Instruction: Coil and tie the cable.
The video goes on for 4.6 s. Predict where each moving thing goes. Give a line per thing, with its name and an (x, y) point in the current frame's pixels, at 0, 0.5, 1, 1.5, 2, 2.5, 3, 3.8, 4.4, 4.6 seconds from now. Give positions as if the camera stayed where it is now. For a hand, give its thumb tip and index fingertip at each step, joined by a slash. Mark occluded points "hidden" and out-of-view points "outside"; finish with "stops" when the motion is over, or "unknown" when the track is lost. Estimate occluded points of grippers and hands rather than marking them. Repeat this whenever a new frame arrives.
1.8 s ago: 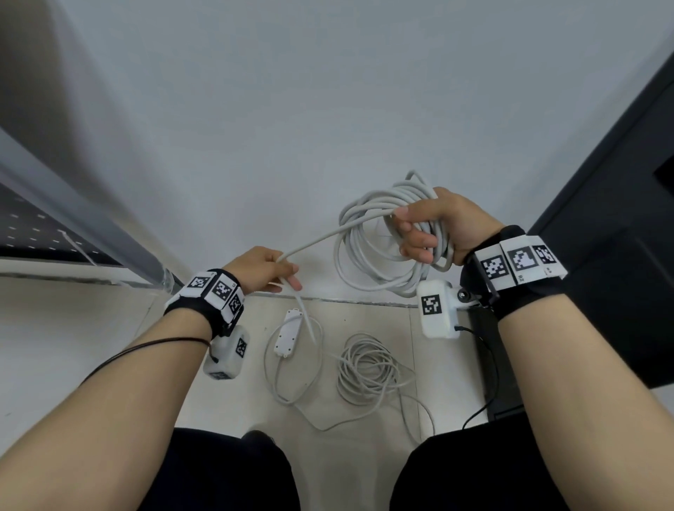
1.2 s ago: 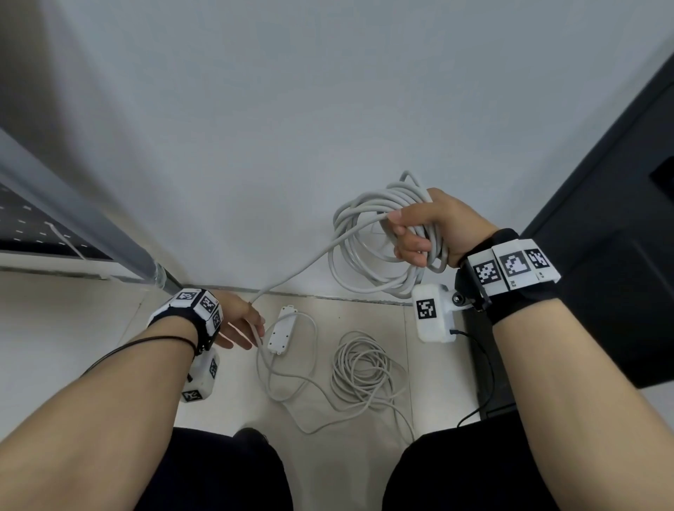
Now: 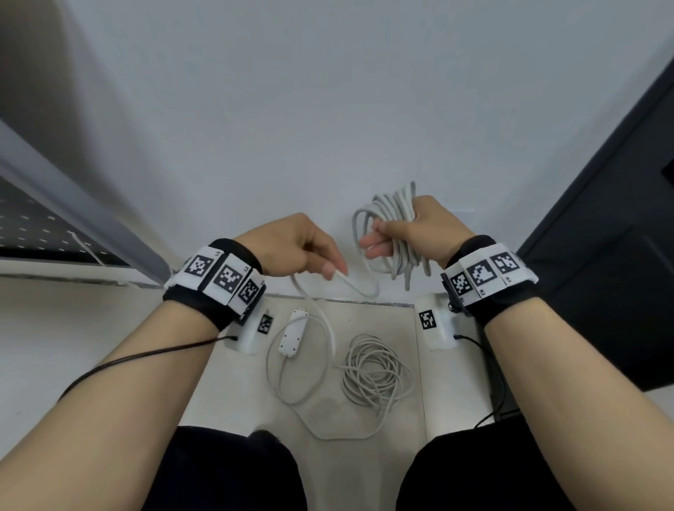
light grey extension cable with white power strip: (388, 236) (363, 258) (388, 242) (397, 226) (393, 234) (393, 231) (391, 237) (410, 220) (386, 233) (368, 246)
left hand: (330, 271)/(344, 269) (355, 245)/(339, 239) (310, 277)/(305, 277) (262, 300)/(259, 303) (274, 232)/(277, 242) (254, 167)/(269, 162) (259, 200)/(279, 191) (232, 221)/(243, 227) (332, 276)/(343, 280) (361, 257)/(362, 258)
right hand: (375, 224)/(373, 231) (344, 254)/(367, 263) (379, 234)/(400, 235) (395, 217)/(416, 223) (390, 221)/(392, 233) (390, 214)/(393, 230) (385, 188)/(391, 225) (410, 185)/(410, 204) (374, 225)/(369, 223) (355, 233)/(355, 241)

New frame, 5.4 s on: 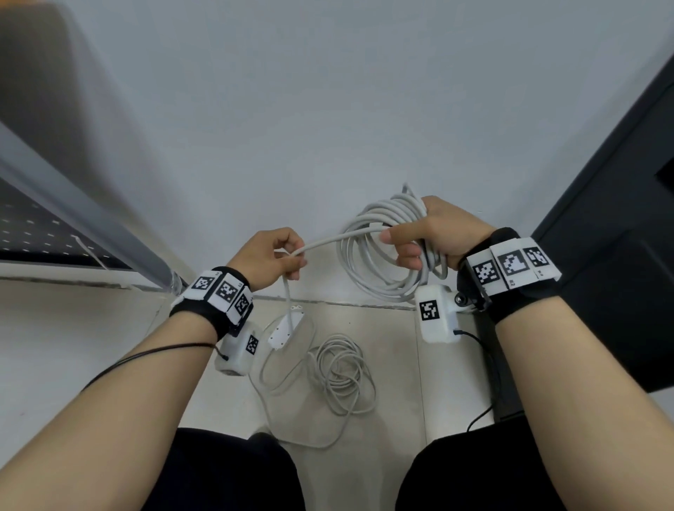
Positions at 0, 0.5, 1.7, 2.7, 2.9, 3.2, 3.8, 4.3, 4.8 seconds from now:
light grey extension cable with white power strip: (388, 244) (402, 225) (371, 248) (382, 250) (396, 234) (401, 226) (390, 233) (365, 249) (348, 261)
left hand: (300, 261)/(297, 257) (238, 274)/(229, 291) (334, 266)/(334, 283) (288, 271)/(286, 271) (254, 289)/(256, 289) (243, 281)/(242, 303) (248, 229)/(258, 232) (328, 264)/(332, 268) (344, 237)/(337, 231)
right hand: (380, 241)/(392, 240) (400, 212)/(412, 216) (337, 243)/(351, 255) (372, 238)/(384, 240) (392, 224)/(402, 227) (401, 213)/(410, 219) (383, 219)/(395, 229) (355, 251)/(358, 260) (329, 253)/(339, 266)

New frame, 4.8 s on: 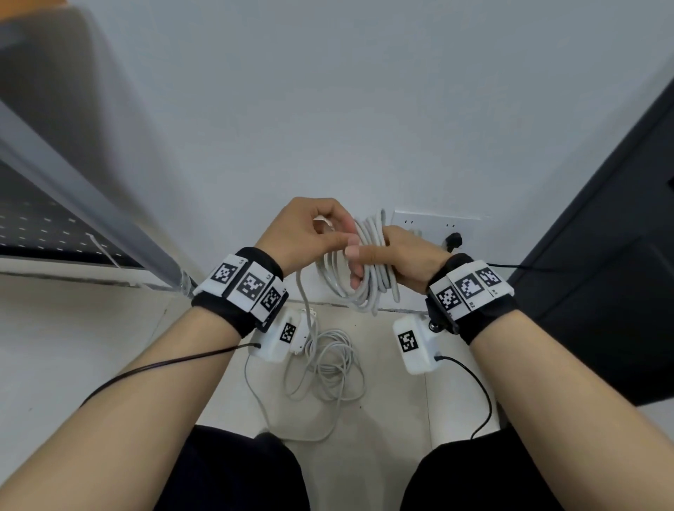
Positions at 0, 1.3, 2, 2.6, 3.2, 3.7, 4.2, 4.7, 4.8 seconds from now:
light grey extension cable with white power strip: (360, 263) (392, 230) (397, 232) (358, 263) (375, 247) (386, 240) (386, 248) stops
left hand: (356, 240)/(350, 234) (253, 269)/(241, 305) (260, 226)/(273, 231) (352, 252)/(357, 264) (331, 243)/(318, 238) (253, 276)/(257, 284) (215, 156)/(223, 140) (245, 217)/(260, 206) (245, 233)/(256, 226)
right hand: (341, 255)/(351, 268) (391, 219)/(407, 230) (387, 216)/(400, 236) (329, 267)/(344, 276) (377, 246)/(378, 249) (389, 237)/(394, 238) (371, 237)/(391, 252) (369, 236)/(389, 256) (365, 233)/(386, 256)

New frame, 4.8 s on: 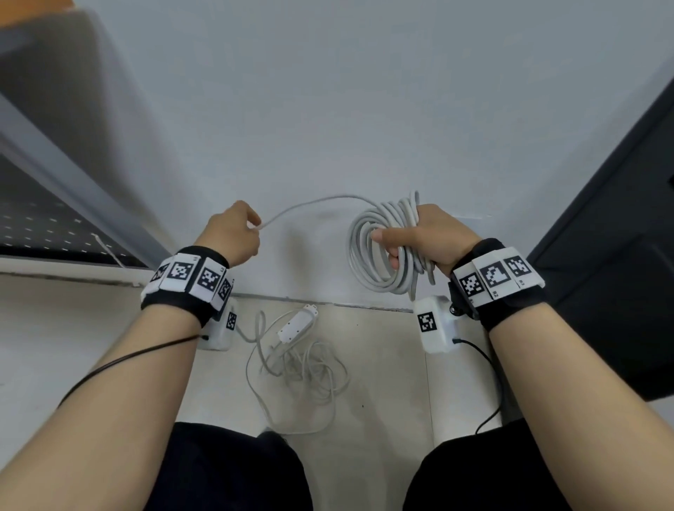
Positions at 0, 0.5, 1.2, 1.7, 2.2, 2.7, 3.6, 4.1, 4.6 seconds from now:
light grey extension cable with white power strip: (388, 244) (378, 258) (357, 271) (385, 250) (396, 241) (400, 240) (367, 269) (373, 272) (396, 253)
left hand: (248, 233)/(260, 226) (340, 283)/(357, 283) (345, 257)/(339, 245) (293, 271)/(286, 270) (250, 285)/(251, 289) (244, 282)/(237, 296) (369, 274)/(362, 278) (342, 255)/(329, 255) (272, 284)/(265, 286)
right hand: (368, 232)/(389, 254) (348, 252)/(370, 271) (339, 277)/(339, 276) (381, 246)/(393, 255) (394, 234)/(415, 244) (400, 235)/(417, 244) (338, 263)/(354, 271) (368, 269)/(380, 277) (406, 250)/(416, 256)

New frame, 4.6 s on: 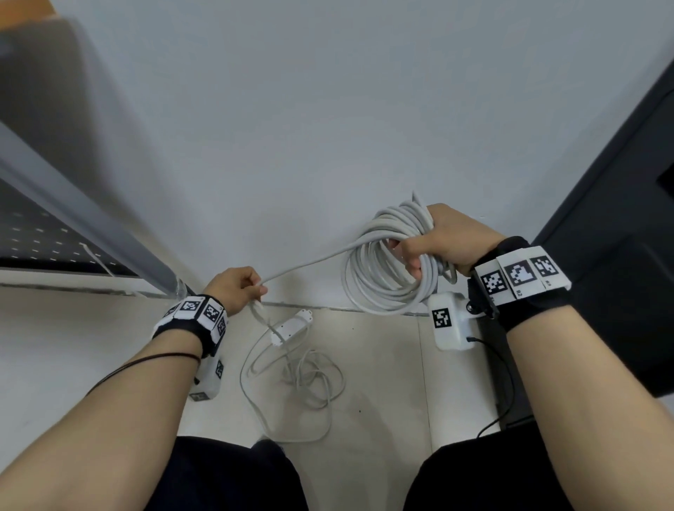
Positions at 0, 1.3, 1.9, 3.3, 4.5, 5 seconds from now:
light grey extension cable with white power strip: (388, 257) (404, 233) (404, 225) (362, 282) (388, 246) (356, 269)
left hand: (264, 291)/(256, 292) (268, 326)/(264, 334) (261, 319)/(243, 331) (358, 272)/(335, 261) (320, 289)/(321, 290) (343, 262)/(343, 261)
right hand: (397, 254)/(407, 260) (415, 227)/(413, 229) (416, 217)/(416, 221) (350, 283)/(371, 284) (373, 232)/(400, 242) (335, 266)/(341, 257)

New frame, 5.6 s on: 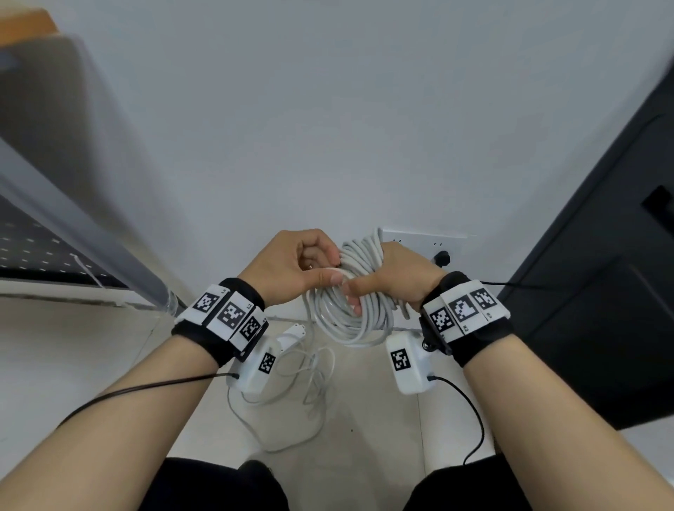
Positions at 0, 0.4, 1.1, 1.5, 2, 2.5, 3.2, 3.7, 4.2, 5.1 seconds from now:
light grey extension cable with white power strip: (352, 289) (375, 270) (385, 263) (384, 266) (353, 290) (348, 299) (364, 279) (369, 276) (365, 284) (363, 286)
left hand: (341, 278)/(335, 266) (270, 285)/(264, 286) (240, 274)/(237, 276) (290, 308)/(294, 307) (345, 284)/(343, 287) (338, 274)/(327, 270) (249, 307)/(245, 317) (247, 294)/(249, 299) (265, 264)/(275, 273) (280, 284)/(288, 273)
right hand: (343, 294)/(351, 286) (379, 265)/(380, 264) (379, 255)/(389, 264) (366, 257)/(380, 265) (322, 278)/(352, 280) (326, 292)/(349, 286) (357, 267)/(368, 268) (362, 261)/(374, 265) (355, 271)/(372, 276) (347, 275)/(368, 271)

